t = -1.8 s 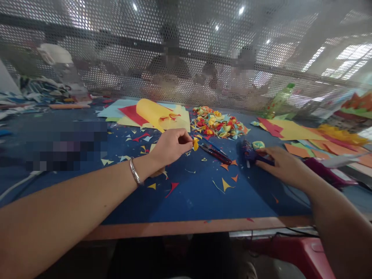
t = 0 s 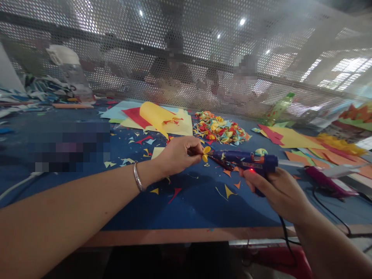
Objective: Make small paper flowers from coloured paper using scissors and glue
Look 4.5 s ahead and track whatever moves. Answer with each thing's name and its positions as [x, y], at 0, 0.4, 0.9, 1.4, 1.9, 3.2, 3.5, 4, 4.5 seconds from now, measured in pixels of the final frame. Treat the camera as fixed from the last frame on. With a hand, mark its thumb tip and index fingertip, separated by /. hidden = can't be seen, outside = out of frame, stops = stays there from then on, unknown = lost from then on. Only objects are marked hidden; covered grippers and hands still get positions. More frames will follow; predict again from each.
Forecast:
dark blue hot glue gun: [248, 161] [248, 163] [247, 164] [248, 164] [257, 158] hidden hidden [251, 154] [251, 154]
small yellow paper flower: [205, 153] [206, 154] [205, 154] [205, 155] [199, 145] [196, 138] [196, 141] [199, 148] [201, 148]
left hand: [199, 158]/[199, 156] [199, 158]/[199, 157] [199, 158]/[200, 156] [198, 158]/[199, 157] [196, 149]/[193, 147] [192, 142]/[192, 139] [193, 144]/[193, 141] [195, 151]/[195, 150] [195, 153]/[197, 150]
right hand: [245, 173]/[255, 191] [244, 175]/[255, 192] [243, 175]/[255, 192] [244, 175]/[256, 193] [252, 169]/[261, 187] [226, 156]/[222, 155] [211, 160]/[209, 161] [210, 164]/[208, 165] [212, 158]/[212, 159]

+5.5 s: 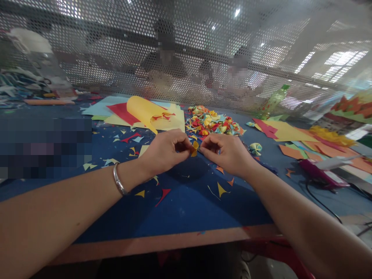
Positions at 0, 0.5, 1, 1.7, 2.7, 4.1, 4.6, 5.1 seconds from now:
right hand: [203, 151]/[204, 153] [202, 148]/[201, 146] [205, 151]/[202, 150] [206, 153]/[202, 156] [198, 154]/[200, 156] [197, 153]/[197, 153] stops

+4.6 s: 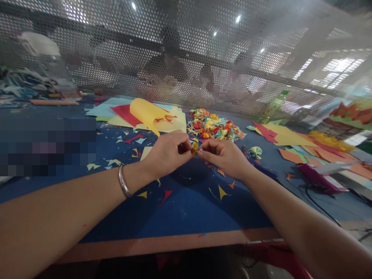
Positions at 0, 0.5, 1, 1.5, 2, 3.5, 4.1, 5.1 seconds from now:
large yellow paper sheet: [149, 115] [149, 115] [149, 115] [149, 115] [149, 115] [149, 115] [152, 114] [191, 101]
left hand: [187, 152]/[189, 152] [188, 152]/[189, 153] [187, 151]/[189, 151] [188, 152]/[189, 152] [190, 147]/[188, 149] [193, 169]/[195, 173] [158, 126]/[150, 108] [172, 100]/[168, 100]
right hand: [196, 155]/[200, 156] [197, 154]/[200, 157] [196, 154]/[199, 156] [196, 153]/[199, 156] [196, 154]/[198, 155] [194, 153]/[196, 157] [198, 153]/[201, 158] [200, 142]/[199, 147]

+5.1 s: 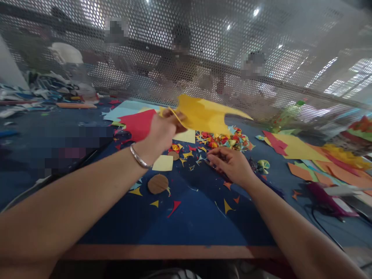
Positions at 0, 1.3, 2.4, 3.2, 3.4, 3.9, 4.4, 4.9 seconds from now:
large yellow paper sheet: [203, 115] [217, 120] [180, 101] [188, 108] [190, 107] [192, 106] [204, 112] [190, 125]
brown cardboard circle template: [158, 184] [158, 184] [158, 184] [157, 184] [155, 185] [191, 151] [202, 142] [205, 142]
left hand: [185, 114]/[182, 113] [205, 134]/[201, 135] [176, 116]/[176, 116] [188, 124]/[191, 123] [190, 124]/[192, 124] [185, 122]/[186, 126] [191, 123]/[191, 127] [177, 114]/[174, 118]
right hand: [209, 156]/[208, 159] [218, 147]/[219, 153] [176, 161]/[177, 155] [160, 191]/[169, 179] [161, 191]/[166, 180] [195, 155]/[200, 154] [207, 144]/[212, 145] [210, 143]/[213, 145]

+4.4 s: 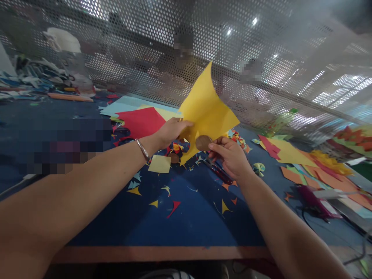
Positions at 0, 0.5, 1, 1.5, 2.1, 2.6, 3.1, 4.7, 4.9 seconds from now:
large yellow paper sheet: [206, 112] [191, 125] [190, 121] [194, 123] [202, 115] [204, 131] [205, 130] hidden [192, 127]
brown cardboard circle template: [203, 143] [205, 142] [200, 146] [199, 146] [210, 137] [207, 139] [209, 138] hidden [200, 126]
dark-handled scissors: [218, 170] [218, 170] [218, 170] [218, 170] [218, 170] [218, 170] [218, 170] [214, 164] [214, 162]
left hand: [193, 123]/[193, 127] [179, 113]/[176, 117] [178, 112]/[175, 114] [183, 122]/[180, 119] [220, 116]/[218, 119] [203, 130]/[204, 136] [205, 129]/[205, 138] unknown
right hand: [209, 145]/[213, 146] [211, 144]/[213, 146] [206, 147]/[209, 149] [205, 147]/[206, 149] [216, 139]/[221, 143] [215, 139]/[218, 143] [216, 139]/[219, 142] [211, 166]/[215, 166] [213, 168]/[216, 169]

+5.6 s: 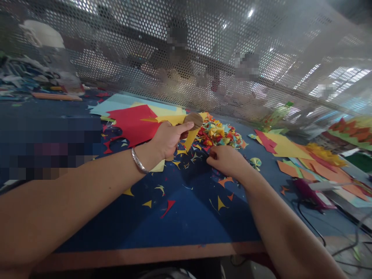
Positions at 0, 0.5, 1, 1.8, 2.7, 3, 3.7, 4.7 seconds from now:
large yellow paper sheet: [183, 125] [186, 126] [183, 127] [187, 117] [188, 123] [190, 123] [190, 121] [193, 119]
brown cardboard circle template: [193, 121] [198, 126] [195, 125] [195, 123] [200, 128] [203, 129] [200, 126] [203, 130]
dark-handled scissors: [210, 155] [204, 146] [199, 144] hidden [213, 138] stops
left hand: [195, 123]/[188, 129] [201, 128]/[195, 134] [199, 126]/[196, 130] [200, 124]/[195, 126] [206, 130]/[205, 129] [206, 131]/[206, 130] [204, 128]/[203, 129] [205, 131]/[205, 130]
right hand: [210, 158]/[215, 161] [208, 140]/[212, 147] [203, 145]/[208, 152] unknown

